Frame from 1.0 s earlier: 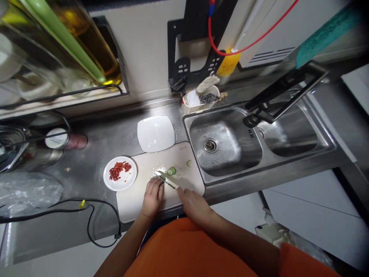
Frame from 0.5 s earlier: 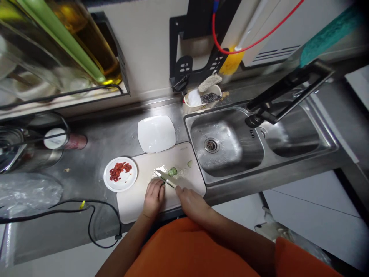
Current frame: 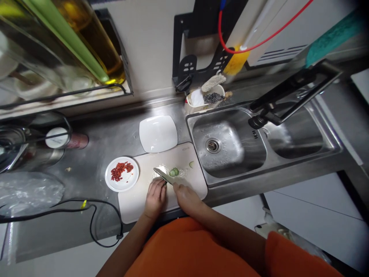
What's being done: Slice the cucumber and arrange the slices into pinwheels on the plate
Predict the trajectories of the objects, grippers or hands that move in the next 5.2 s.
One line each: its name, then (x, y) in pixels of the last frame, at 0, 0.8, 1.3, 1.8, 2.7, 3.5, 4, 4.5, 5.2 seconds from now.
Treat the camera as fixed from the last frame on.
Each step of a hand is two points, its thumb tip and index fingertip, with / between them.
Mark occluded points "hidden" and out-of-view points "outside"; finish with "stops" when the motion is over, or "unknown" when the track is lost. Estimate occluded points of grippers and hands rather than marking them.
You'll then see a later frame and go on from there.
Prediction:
kitchen knife with pale handle: (165, 177) (171, 183) (169, 181) (165, 178) (170, 183) (168, 180) (165, 177) (170, 182) (170, 183)
right hand: (181, 190)/(176, 188) (190, 199)/(184, 197) (187, 196)/(182, 195) (180, 189)/(176, 189) (188, 198)/(183, 196) (185, 194)/(180, 194) (179, 189)/(175, 188) (188, 197)/(182, 195) (188, 197)/(182, 196)

